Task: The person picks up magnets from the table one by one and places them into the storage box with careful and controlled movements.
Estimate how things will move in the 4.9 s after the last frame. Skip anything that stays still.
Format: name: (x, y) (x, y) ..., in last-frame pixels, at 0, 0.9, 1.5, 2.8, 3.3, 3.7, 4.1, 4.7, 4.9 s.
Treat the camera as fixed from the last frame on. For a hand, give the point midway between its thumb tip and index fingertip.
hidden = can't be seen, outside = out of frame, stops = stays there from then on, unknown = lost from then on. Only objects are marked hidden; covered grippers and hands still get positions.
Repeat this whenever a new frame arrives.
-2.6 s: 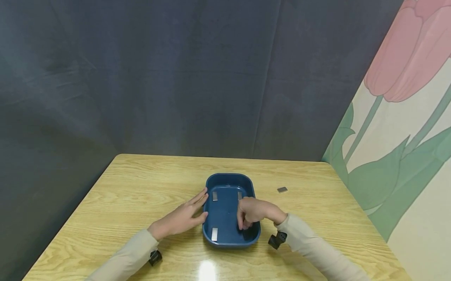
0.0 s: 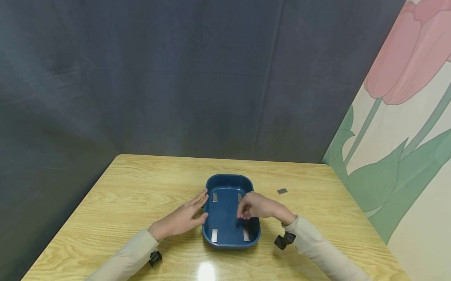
right hand: (248, 216) (253, 211) (255, 208) (262, 200) (266, 197) (269, 193) (273, 190) (280, 188) (282, 189)

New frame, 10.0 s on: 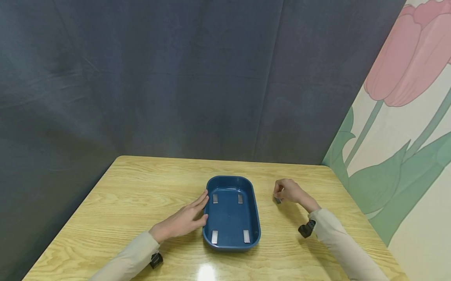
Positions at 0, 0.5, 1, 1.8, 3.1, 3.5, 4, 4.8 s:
small silver rectangular magnet: (278, 200) (274, 198) (272, 197) (267, 195) (259, 192) (255, 194) (248, 200) (238, 207)
right hand: (280, 195) (277, 194) (276, 194) (273, 191) (265, 189) (262, 191) (255, 197) (244, 205)

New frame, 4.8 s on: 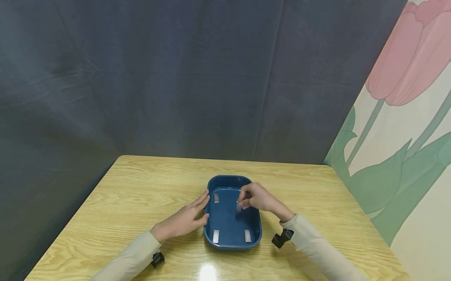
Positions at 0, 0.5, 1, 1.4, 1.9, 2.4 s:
small silver rectangular magnet: (239, 207) (234, 213) (233, 214) stops
right hand: (245, 204) (241, 209) (239, 211) (236, 209) stops

